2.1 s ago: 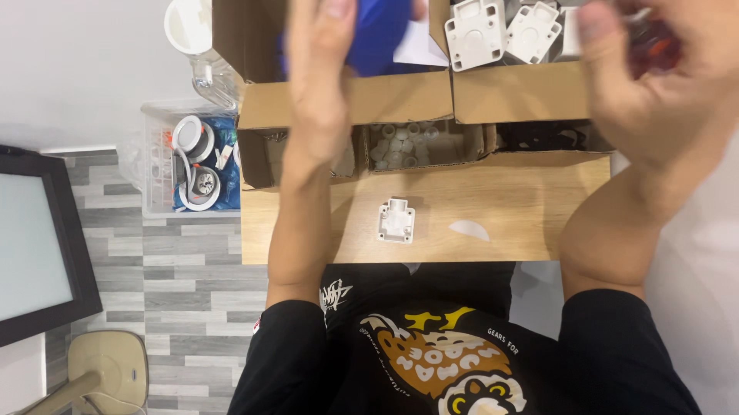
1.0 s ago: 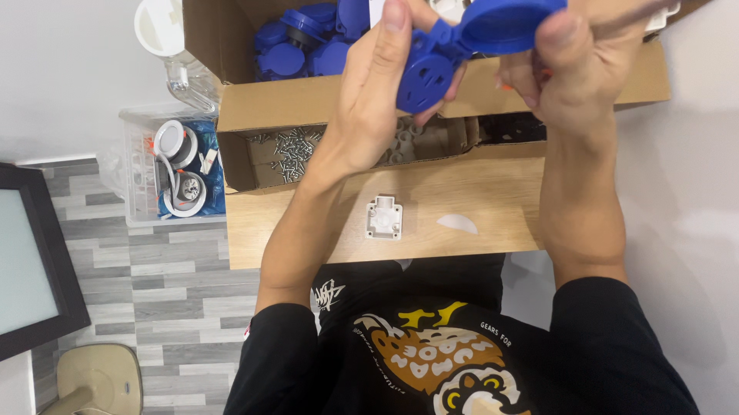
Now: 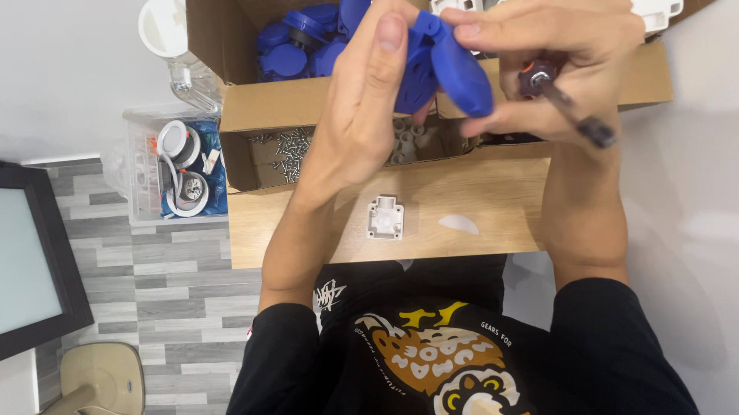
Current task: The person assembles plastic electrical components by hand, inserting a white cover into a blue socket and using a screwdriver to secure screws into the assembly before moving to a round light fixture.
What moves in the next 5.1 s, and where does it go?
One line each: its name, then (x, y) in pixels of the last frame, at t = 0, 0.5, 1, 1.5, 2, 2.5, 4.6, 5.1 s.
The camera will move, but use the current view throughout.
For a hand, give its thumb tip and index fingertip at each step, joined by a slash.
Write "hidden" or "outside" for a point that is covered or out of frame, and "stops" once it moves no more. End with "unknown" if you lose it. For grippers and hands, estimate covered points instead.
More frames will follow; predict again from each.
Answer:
blue socket with hinged lid: (432, 67) (426, 70) (435, 73) (419, 41) (446, 63) (449, 41) hidden (231, 22)
orange-handled screwdriver: (547, 88) (576, 81) (514, 112) (532, 111) (544, 104) (578, 81) (591, 47) (588, 45)
left hand: (394, 24)/(440, 52) (380, 19)/(429, 71) (421, 45)/(439, 59) (426, 66)/(430, 12) (466, 64)/(466, 10) (454, 76)/(439, 7) unknown
right hand: (461, 128)/(475, 31) (524, 85)/(478, 43) (430, 123)/(462, 41) (471, 93)/(496, 26) (491, 53)/(490, 9) (525, 52)/(503, 6) (538, 3)/(560, 21) outside/(557, 18)

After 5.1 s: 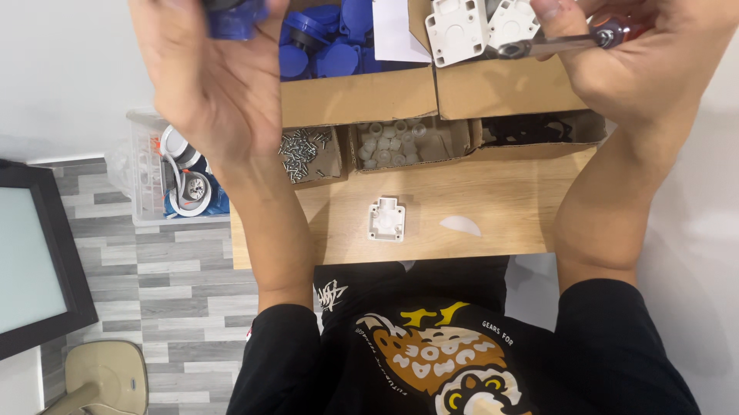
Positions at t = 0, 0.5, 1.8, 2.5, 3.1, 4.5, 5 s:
blue socket with hinged lid: (236, 16) (142, 12) (252, 17) (245, 12) stops
white plastic socket housing: (387, 220) (387, 220) (387, 220) (379, 204) (372, 190) (382, 175) (362, 138)
orange-handled screwdriver: (595, 39) (598, 31) (422, 210) (396, 223) (420, 207) (478, 220) (483, 198)
left hand: outside (64, 11)/outside (291, 11)/outside (280, 22)/outside (364, 132)/(363, 65) (400, 241)/(379, 92) (398, 177)/(352, 60)
right hand: outside/(563, 12) outside/(589, 18) (406, 216)/(392, 197) (398, 240)/(374, 210) (406, 222)/(372, 173) (406, 242)/(448, 162) (422, 204)/(474, 89)

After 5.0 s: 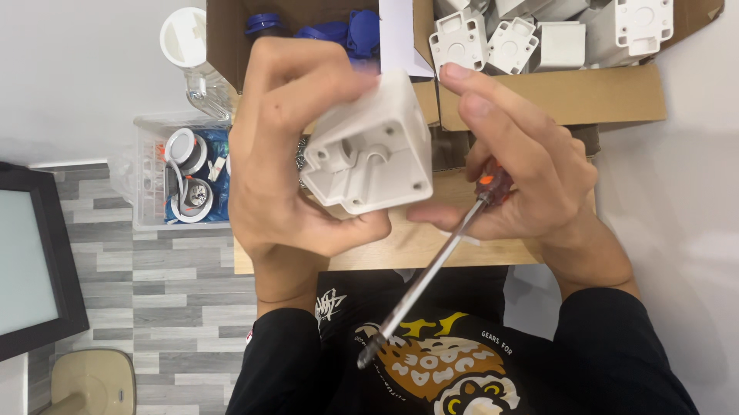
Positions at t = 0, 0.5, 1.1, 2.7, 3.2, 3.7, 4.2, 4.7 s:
white plastic socket housing: (369, 148) (386, 117) (541, 38) hidden hidden hidden hidden hidden
orange-handled screwdriver: (476, 207) (489, 167) (630, 52) (363, 217) (354, 216) (360, 219) (365, 228) (365, 228)
round grey LED light body with orange clips: hidden hidden hidden hidden hidden (142, 206) (311, 291) (426, 279)
round white light cover: hidden hidden hidden hidden hidden hidden (303, 296) (419, 289)
left hand: (398, 187)/(358, 80) (397, 162)/(326, 84) (431, 75)/(375, 10) unknown
right hand: (419, 213)/(468, 108) (432, 168)/(491, 40) (559, 25)/(613, 10) (368, 215)/(357, 216) (363, 207)/(350, 215) (365, 216)/(356, 215) (371, 329)/(364, 281) (436, 285)/(437, 247)

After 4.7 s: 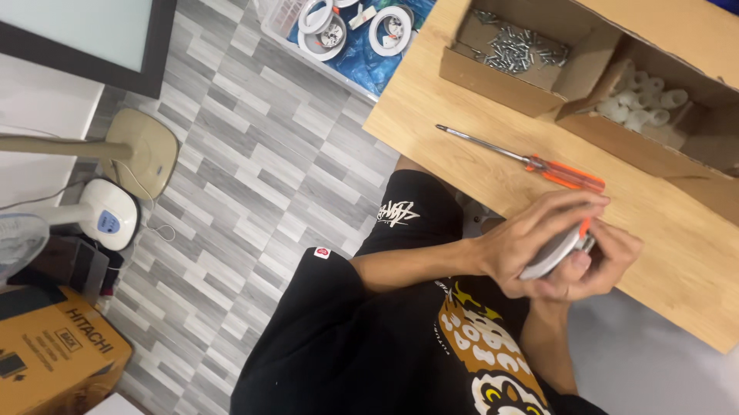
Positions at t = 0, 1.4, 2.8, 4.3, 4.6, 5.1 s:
round grey LED light body with orange clips: (568, 248) (585, 212) (588, 218) (609, 249) (548, 232) (502, 203)
round white light cover: (552, 252) (570, 204) (568, 199) (568, 208) (624, 236) (624, 236)
left hand: (554, 286)/(593, 211) (574, 220)/(598, 169) (565, 216)/(594, 171) (568, 280)/(592, 203) (554, 269)/(558, 192) (513, 235)/(502, 168)
right hand: (578, 260)/(590, 227) (583, 224)/(601, 198) (585, 238)/(616, 230) (673, 242)/(641, 227) (609, 216)/(574, 212) (560, 165)/(552, 154)

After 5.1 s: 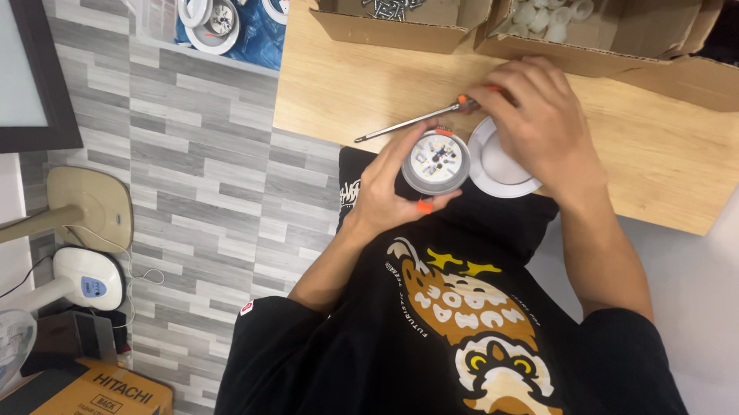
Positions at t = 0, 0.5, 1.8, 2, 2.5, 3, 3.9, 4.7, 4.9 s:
orange-handled screwdriver: (457, 106) (606, 124) (626, 153) (623, 153) (606, 160) (567, 155) (587, 158) (574, 147) (592, 119)
round grey LED light body with orange clips: (435, 161) (438, 143) (493, 135) stops
left hand: (459, 190)/(422, 125) (459, 172)/(429, 112) (511, 162)/(485, 103) (508, 161)/(484, 103) (509, 164)/(485, 104) (506, 160)/(484, 100) (502, 164)/(484, 101) stops
right hand: (487, 97)/(473, 89) (635, 145)/(679, 122) (686, 169)/(685, 152) (681, 168)/(682, 149) (624, 150)/(657, 171) (565, 185)/(561, 149) (603, 187)/(616, 132) (710, 144)/(584, 114) (624, 119)/(693, 73)

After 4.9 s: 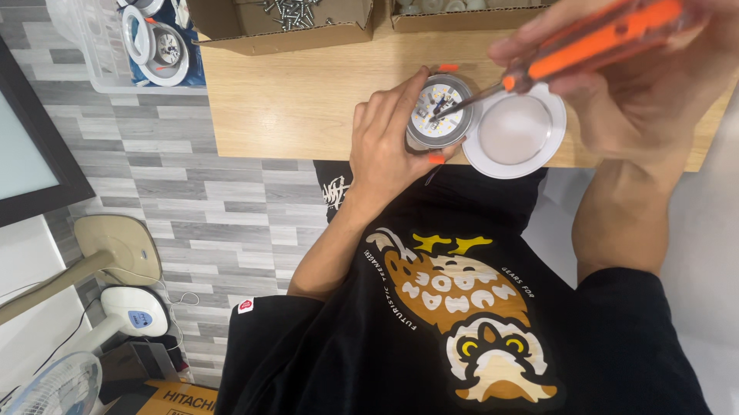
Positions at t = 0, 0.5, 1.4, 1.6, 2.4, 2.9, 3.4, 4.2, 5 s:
orange-handled screwdriver: (515, 81) (475, 176) (545, 94) (541, 91) (490, 131) (595, 109) (526, 116) (532, 163) (534, 151)
round grey LED light body with orange clips: (440, 112) (440, 110) (440, 111) (441, 110) (440, 110) (439, 112) (446, 139) (475, 147) (433, 129)
left hand: (462, 142)/(422, 76) (460, 149)/(423, 75) (462, 141)/(424, 75) (464, 140)/(425, 75) (465, 141)/(425, 74) (460, 141)/(423, 78) (458, 178)/(440, 107) (420, 176)/(438, 119) (396, 125)/(418, 84)
right hand: (556, 70)/(605, 4) (498, 198)/(451, 158) (590, 105)/(651, 59) (584, 98)/(729, 68) (536, 164)/(486, 118) (696, 119)/(643, 66) (484, 120)/(497, 81) (556, 99)/(533, 108) (519, 137)/(507, 131)

